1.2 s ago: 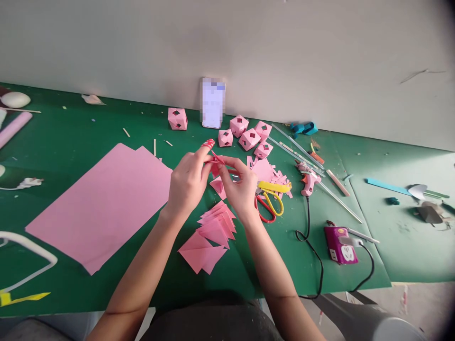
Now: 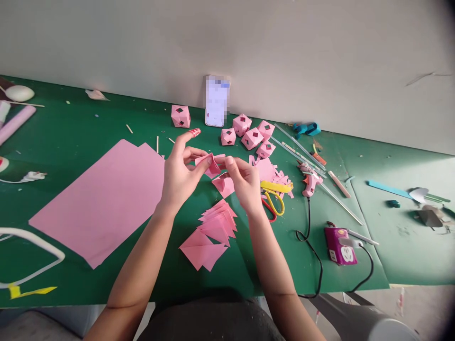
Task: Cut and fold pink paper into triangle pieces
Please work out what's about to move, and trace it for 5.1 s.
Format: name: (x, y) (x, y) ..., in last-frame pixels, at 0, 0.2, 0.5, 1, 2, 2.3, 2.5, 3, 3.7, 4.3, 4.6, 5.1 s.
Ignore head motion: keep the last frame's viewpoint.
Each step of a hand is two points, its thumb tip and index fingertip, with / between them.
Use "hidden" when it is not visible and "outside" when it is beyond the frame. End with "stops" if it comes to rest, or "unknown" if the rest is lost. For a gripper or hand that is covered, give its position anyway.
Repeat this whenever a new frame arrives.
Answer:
small folded pink paper piece: (212, 166) (214, 168) (217, 166) (216, 173) (213, 175) (215, 175) (213, 173) (212, 172) (214, 163) (217, 166) (217, 168) (222, 167)
left hand: (215, 158)/(200, 133) (217, 163)/(205, 133) (217, 163)/(210, 141) (215, 165)/(213, 144) (214, 167)/(214, 148) (214, 169)/(216, 146) (210, 169)/(216, 146) (210, 169)/(211, 138) (215, 162)/(204, 138) (217, 167)/(215, 150) (218, 169)/(217, 148) (221, 166)/(225, 155)
right hand: (223, 160)/(215, 163) (215, 169)/(218, 165) (216, 165)/(221, 165) (215, 171)/(216, 172) (218, 172)/(213, 174) (219, 169)/(215, 173) (217, 170)/(214, 172) (216, 169)/(213, 172) (217, 164)/(217, 165) (218, 165)/(219, 167) (219, 167)/(219, 167) (224, 167)/(223, 165)

